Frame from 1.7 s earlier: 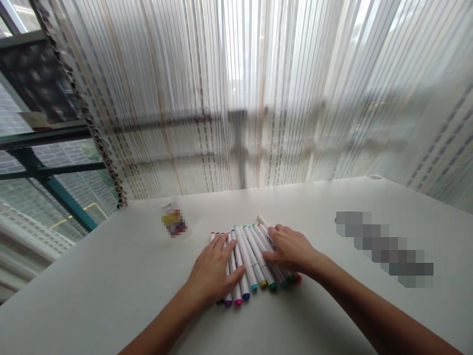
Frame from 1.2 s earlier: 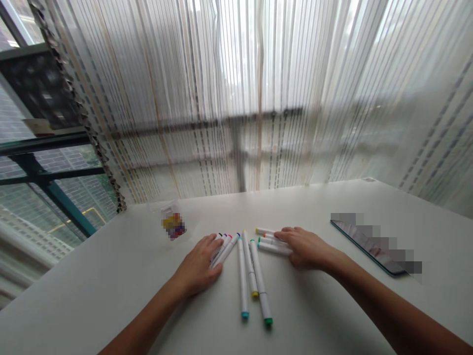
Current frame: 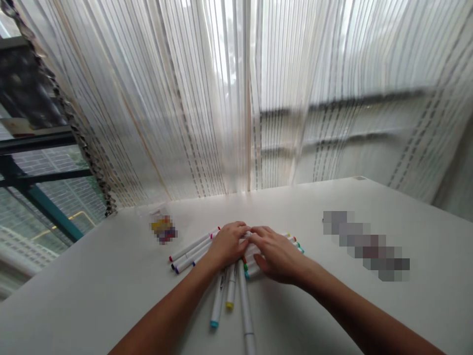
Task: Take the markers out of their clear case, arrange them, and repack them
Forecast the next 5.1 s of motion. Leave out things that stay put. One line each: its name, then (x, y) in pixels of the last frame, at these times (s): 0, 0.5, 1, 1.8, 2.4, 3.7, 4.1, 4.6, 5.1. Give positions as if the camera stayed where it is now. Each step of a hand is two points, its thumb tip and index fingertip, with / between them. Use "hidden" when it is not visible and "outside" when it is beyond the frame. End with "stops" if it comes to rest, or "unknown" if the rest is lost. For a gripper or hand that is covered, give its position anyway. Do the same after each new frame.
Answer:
white marker with purple caps: (198, 255) (198, 255) (200, 252) (203, 252) (211, 241) (250, 241) stops
white marker with pink caps: (240, 240) (252, 243) (250, 249) (251, 250) (252, 250) (254, 249) stops
white marker with dark blue caps: (213, 250) (223, 242) stops
white marker with light blue caps: (220, 290) (207, 295) (186, 275) (213, 306) stops
white marker with yellow caps: (233, 277) (217, 285) (209, 268) (220, 302) stops
white marker with emerald green caps: (246, 310) (246, 310) (246, 310) (246, 310) (246, 310) (246, 310) (246, 310) (233, 298) (194, 280)
white marker with teal caps: (271, 264) (274, 275) (314, 335) stops
left hand: (248, 239)/(253, 232) (220, 269)/(225, 244) (208, 269)/(222, 253) (219, 249)/(224, 243) (210, 247)/(212, 237) (230, 266)/(233, 263) (246, 283)/(242, 272) (236, 284)/(241, 269) (201, 278)/(206, 275)
right hand: (258, 254)/(249, 243) (270, 240)/(270, 245) (269, 248)/(264, 250) (264, 244)/(260, 246) (265, 245)/(260, 247) (265, 244)/(261, 247) (267, 242)/(262, 245) (265, 244)/(263, 249) (265, 255)/(261, 257)

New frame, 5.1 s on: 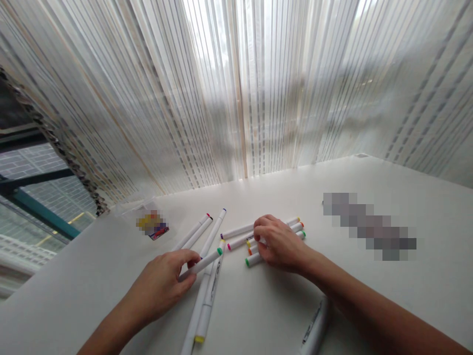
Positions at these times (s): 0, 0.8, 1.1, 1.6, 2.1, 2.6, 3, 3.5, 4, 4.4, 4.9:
white marker with emerald green caps: (185, 275) (169, 292) (167, 294) (163, 298) stops
white marker with green caps: (276, 249) (276, 249) (274, 260) (270, 273) (261, 280) (261, 297) (260, 300) (270, 317) (272, 314) (218, 316) (219, 313)
white marker with orange caps: (276, 239) (276, 239) (272, 243) (273, 243) (269, 246) (254, 248) (254, 248) (250, 248) (245, 250) stops
left hand: (194, 271)/(201, 267) (175, 287)/(176, 287) (225, 264)/(226, 255) (251, 285)/(249, 285) (251, 298)/(243, 300) (265, 332)/(266, 334) (241, 270)/(256, 254) (240, 281)/(253, 273) (229, 270)/(247, 268) (222, 264)/(239, 266) (227, 260)/(239, 252)
right hand: (262, 243)/(257, 245) (256, 250)/(252, 253) (257, 242)/(251, 246) (262, 237)/(253, 241) (268, 234)/(264, 238) (258, 242)/(255, 246) (269, 244)/(262, 247) (263, 242)/(255, 243) (263, 247)/(254, 249) (260, 247)/(254, 250) (261, 246)/(253, 247)

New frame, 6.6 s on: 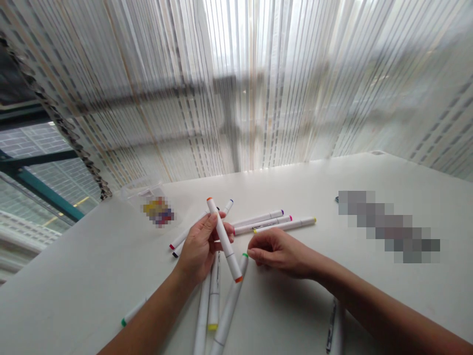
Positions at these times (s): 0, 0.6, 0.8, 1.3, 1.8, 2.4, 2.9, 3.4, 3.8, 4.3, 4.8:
white marker with orange caps: (225, 240) (234, 223) (237, 220) (216, 219) (216, 218) (220, 219) (198, 228) (229, 220) (224, 213) (213, 213) (215, 221)
left hand: (220, 212)/(225, 215) (232, 210)/(228, 211) (234, 204)/(229, 209) (208, 200)/(216, 204) (205, 202)/(213, 203) (210, 205)/(216, 205) (211, 205)/(211, 215) (222, 219)/(223, 202) (225, 207)/(225, 206) (208, 201)/(212, 203) (209, 202)/(210, 212)
right hand: (246, 253)/(256, 263) (249, 235)/(256, 251) (252, 234)/(256, 246) (251, 237)/(255, 247) (251, 240)/(254, 247) (252, 241)/(255, 247) stops

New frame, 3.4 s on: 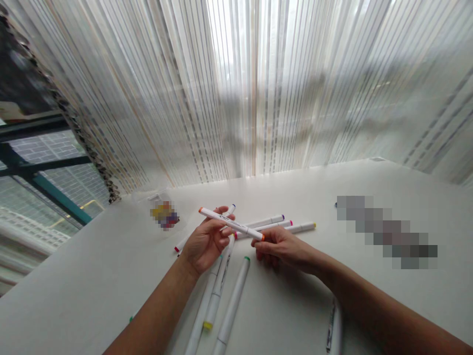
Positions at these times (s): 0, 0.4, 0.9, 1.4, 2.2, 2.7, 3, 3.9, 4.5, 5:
white marker with light blue caps: (205, 302) (194, 322) stops
white marker with teal caps: (335, 325) (335, 325) (335, 325) (335, 325) (335, 325) (335, 325) (335, 325) (335, 325) (273, 244) (271, 245)
white marker with green caps: (233, 305) (233, 305) (233, 305) (233, 305) (233, 305) (233, 305) (255, 290) (237, 257) (242, 232) (233, 233)
white marker with orange caps: (232, 224) (228, 217) (218, 217) (219, 225) (224, 318) stops
left hand: (226, 223)/(227, 207) (229, 212)/(228, 211) (212, 206)/(216, 207) (213, 206)/(214, 216) (246, 234)/(253, 228) (269, 294)/(268, 280) (257, 279)/(259, 251) (234, 221)/(230, 221) (230, 203)/(234, 208) (224, 206)/(226, 212)
right hand: (253, 247)/(257, 252) (252, 246)/(257, 254) (254, 247)/(256, 253) (253, 248)/(255, 253) (247, 266)/(239, 242) (271, 228)/(273, 232) (293, 265)/(301, 262) (297, 272)/(308, 272) (272, 241)/(267, 231) (270, 240)/(271, 238)

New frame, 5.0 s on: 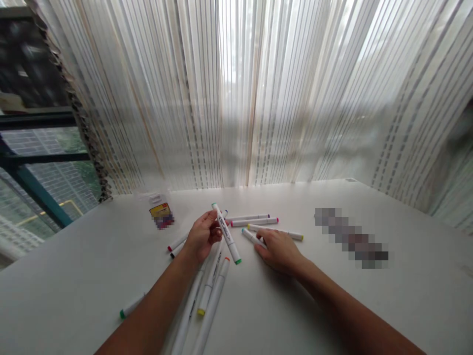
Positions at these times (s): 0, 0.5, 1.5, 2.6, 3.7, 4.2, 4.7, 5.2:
white marker with teal caps: (259, 243) (256, 243) (260, 233) (259, 243) (256, 242) (260, 240) (264, 241) (259, 242)
white marker with green caps: (226, 234) (213, 219) (243, 188) (238, 249) (253, 201) (256, 204) (247, 202) (229, 242)
left hand: (219, 209)/(220, 215) (224, 221)/(219, 219) (253, 195)/(251, 192) (233, 213)/(230, 221) (241, 231)/(238, 234) (247, 205)/(246, 196) (243, 194)/(240, 198) (214, 213)/(221, 217)

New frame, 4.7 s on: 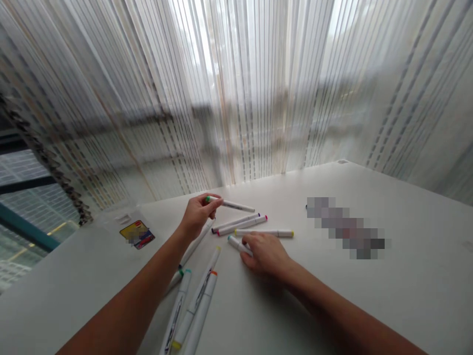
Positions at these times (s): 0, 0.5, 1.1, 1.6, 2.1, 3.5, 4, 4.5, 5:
white marker with red caps: (149, 256) (149, 256) (149, 256) (149, 256) (163, 261) (159, 242) stops
white marker with green caps: (230, 204) (210, 253) (184, 266) (198, 208) (201, 195) (200, 248) (203, 249) (210, 252) (179, 250)
left hand: (223, 197)/(222, 201) (191, 223)/(199, 227) (209, 232)/(207, 240) (206, 220)/(207, 215) (201, 201)/(200, 201) (225, 246)/(213, 227) (206, 226)/(207, 232) (201, 226)/(211, 232) (208, 228)/(202, 240)

